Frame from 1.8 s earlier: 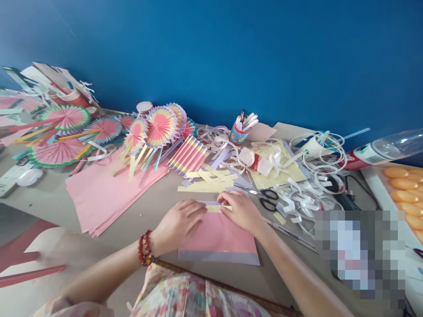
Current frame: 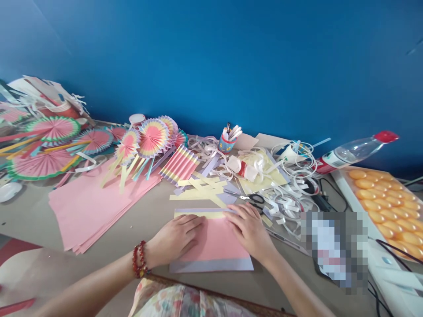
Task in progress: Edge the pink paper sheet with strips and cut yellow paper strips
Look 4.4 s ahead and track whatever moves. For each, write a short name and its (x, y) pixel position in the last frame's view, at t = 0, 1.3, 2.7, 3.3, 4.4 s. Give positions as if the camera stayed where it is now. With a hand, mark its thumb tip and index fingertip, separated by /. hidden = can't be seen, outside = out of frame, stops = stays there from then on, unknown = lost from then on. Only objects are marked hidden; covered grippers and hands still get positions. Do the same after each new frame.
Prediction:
yellow paper strip: hidden (194, 195) (204, 250) (200, 262) (199, 266)
left hand: (198, 240)/(206, 230) (178, 209)/(184, 198) (174, 239)/(171, 246) (174, 254)/(170, 259) (174, 255)/(170, 259)
right hand: (231, 219)/(222, 214) (206, 193)/(204, 192) (230, 250)/(228, 253) (229, 257)/(225, 261) (227, 258)/(220, 254)

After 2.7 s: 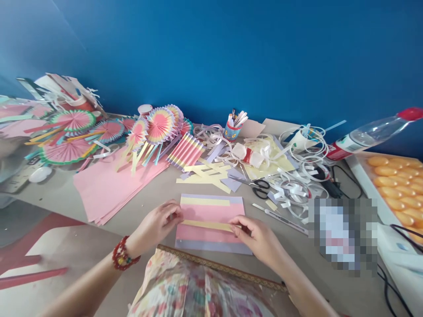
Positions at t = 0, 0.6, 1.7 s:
yellow paper strip: (208, 225) (205, 236) (203, 241)
left hand: (180, 215)/(178, 221) (180, 228)/(177, 232) (181, 229)/(177, 233)
right hand: (233, 227)/(230, 230) (231, 233)/(228, 237) (230, 236)/(223, 231)

